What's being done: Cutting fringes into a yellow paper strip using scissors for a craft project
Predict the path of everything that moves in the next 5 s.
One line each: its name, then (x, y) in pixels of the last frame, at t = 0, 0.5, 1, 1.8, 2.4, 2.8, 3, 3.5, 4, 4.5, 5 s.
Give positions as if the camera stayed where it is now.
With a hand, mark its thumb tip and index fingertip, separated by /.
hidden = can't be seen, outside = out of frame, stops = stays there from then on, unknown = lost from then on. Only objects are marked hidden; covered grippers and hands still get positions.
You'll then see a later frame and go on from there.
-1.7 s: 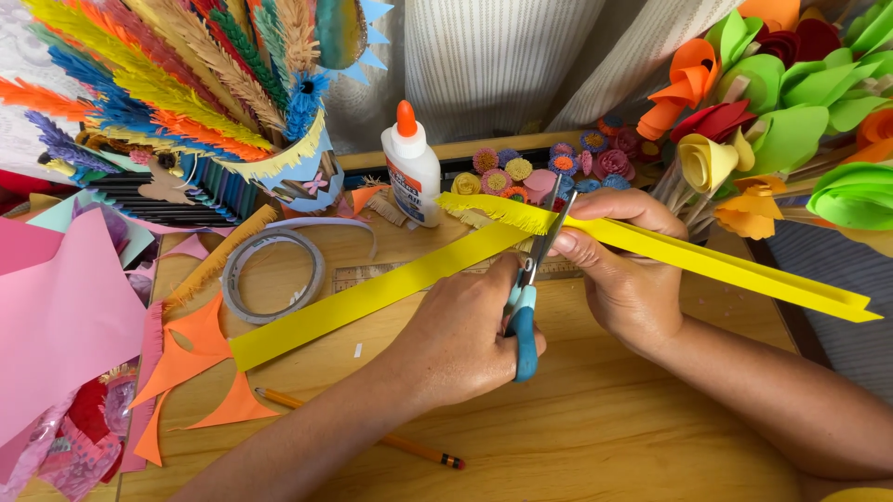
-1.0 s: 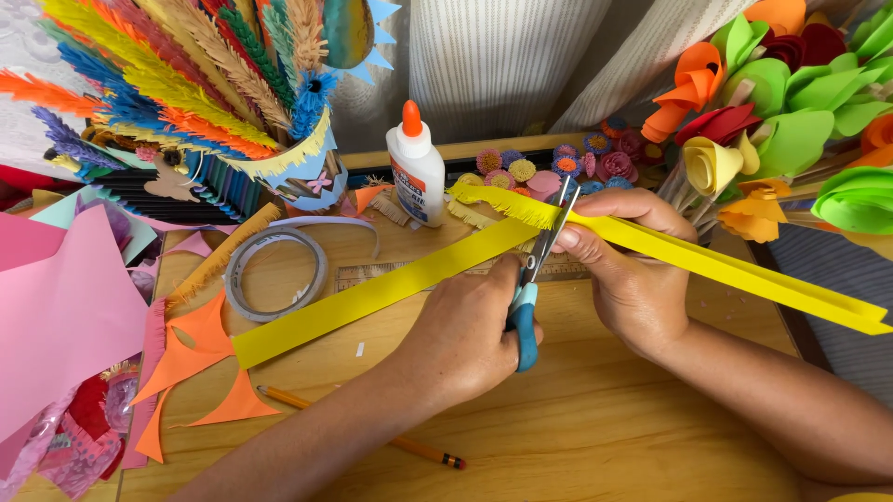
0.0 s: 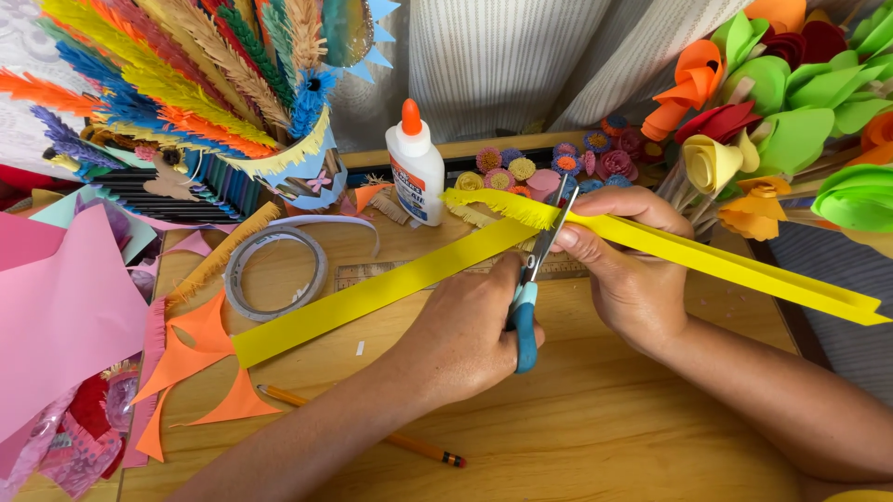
teal-handled scissors: (529, 273) (529, 276) (532, 277) (527, 273) (529, 275) (528, 276) (528, 279) (511, 271) (490, 342) (496, 349) (487, 338)
folded yellow paper strip with fringe: (638, 237) (634, 238) (635, 237) (635, 239) (636, 238) (637, 239) (637, 245) (652, 226) (650, 224) (636, 232) (642, 257)
left hand: (528, 317)/(529, 292) (526, 317)/(527, 295) (532, 322)/(534, 292) (526, 312)/(530, 285) (527, 313)/(529, 284) (524, 317)/(525, 290) (528, 324)/(530, 291) (503, 318)/(499, 278) (431, 348)/(458, 324) (442, 348)/(464, 357) (506, 249)/(516, 244)
right hand: (562, 229)/(582, 206) (565, 232)/(585, 209) (566, 232)/(587, 211) (562, 227)/(583, 207) (563, 229)/(584, 208) (564, 232)/(586, 211) (566, 238)/(588, 217) (584, 213)/(598, 195) (579, 214)/(588, 198) (559, 230)/(566, 212) (564, 262)/(566, 254)

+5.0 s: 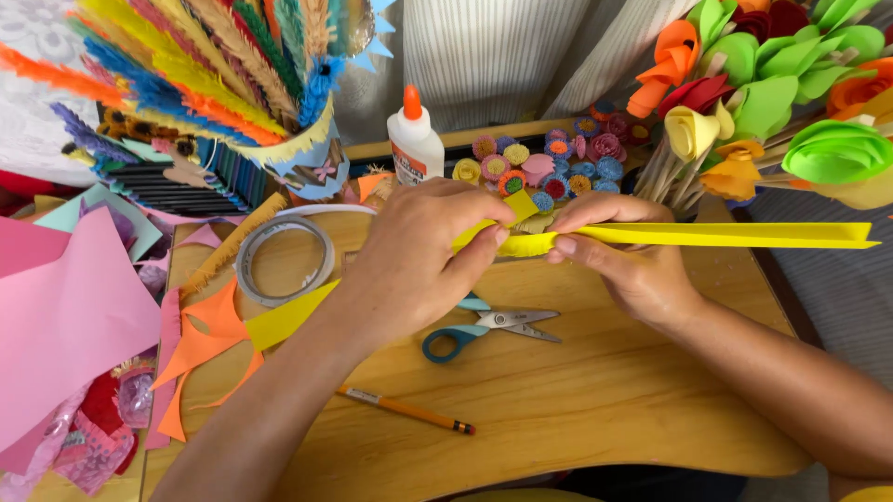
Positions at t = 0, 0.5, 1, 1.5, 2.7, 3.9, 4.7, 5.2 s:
teal-handled scissors: (490, 322) (490, 322) (490, 322) (490, 322) (494, 323) (575, 319) (559, 298) (558, 294)
folded yellow paper strip with fringe: (631, 234) (673, 230) (663, 217) (656, 215) (674, 233) (693, 229) (649, 248) (647, 249)
left hand: (501, 229)/(510, 225) (501, 262)/(508, 265) (469, 233)/(473, 231) (450, 219)/(456, 218) (457, 320)/(457, 337) (583, 364)/(577, 315) (571, 337)/(557, 302) (570, 336)/(550, 307)
right hand: (557, 243)/(559, 235) (619, 237)/(628, 223) (639, 222)/(650, 209) (642, 219)/(653, 206) (613, 232)/(621, 219) (640, 225)/(645, 207) (594, 254)/(604, 235) (592, 253)/(605, 235)

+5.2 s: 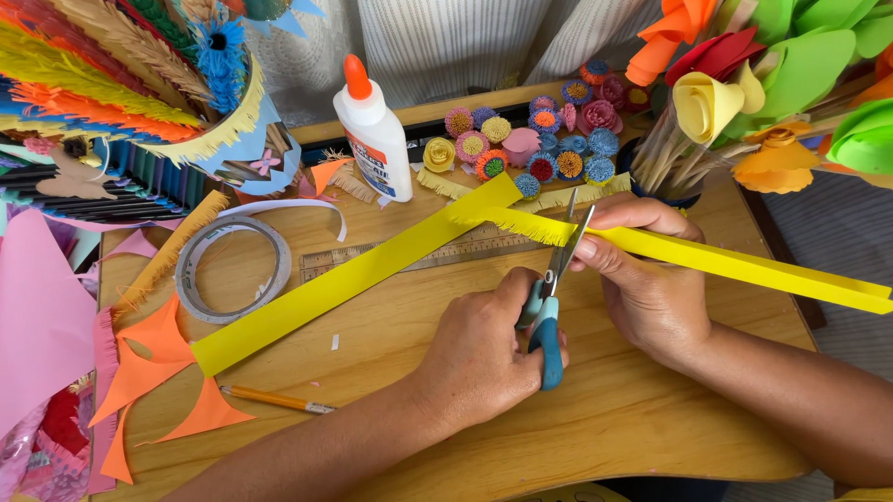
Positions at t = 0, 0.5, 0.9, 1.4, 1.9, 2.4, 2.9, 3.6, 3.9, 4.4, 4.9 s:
left hand: (560, 341)/(537, 309) (555, 349)/(538, 318) (551, 352)/(536, 316) (550, 356)/(536, 316) (551, 356)/(533, 317) (553, 359)/(534, 319) (550, 363)/(535, 319) (543, 354)/(525, 318) (541, 361)/(523, 322) stops
right hand: (581, 249)/(596, 228) (583, 247)/(596, 228) (586, 251)/(601, 233) (589, 252)/(605, 238) (589, 254)/(606, 237) (592, 258)/(609, 238) (589, 265)/(608, 243) (587, 257)/(604, 238) (578, 262)/(595, 242) stops

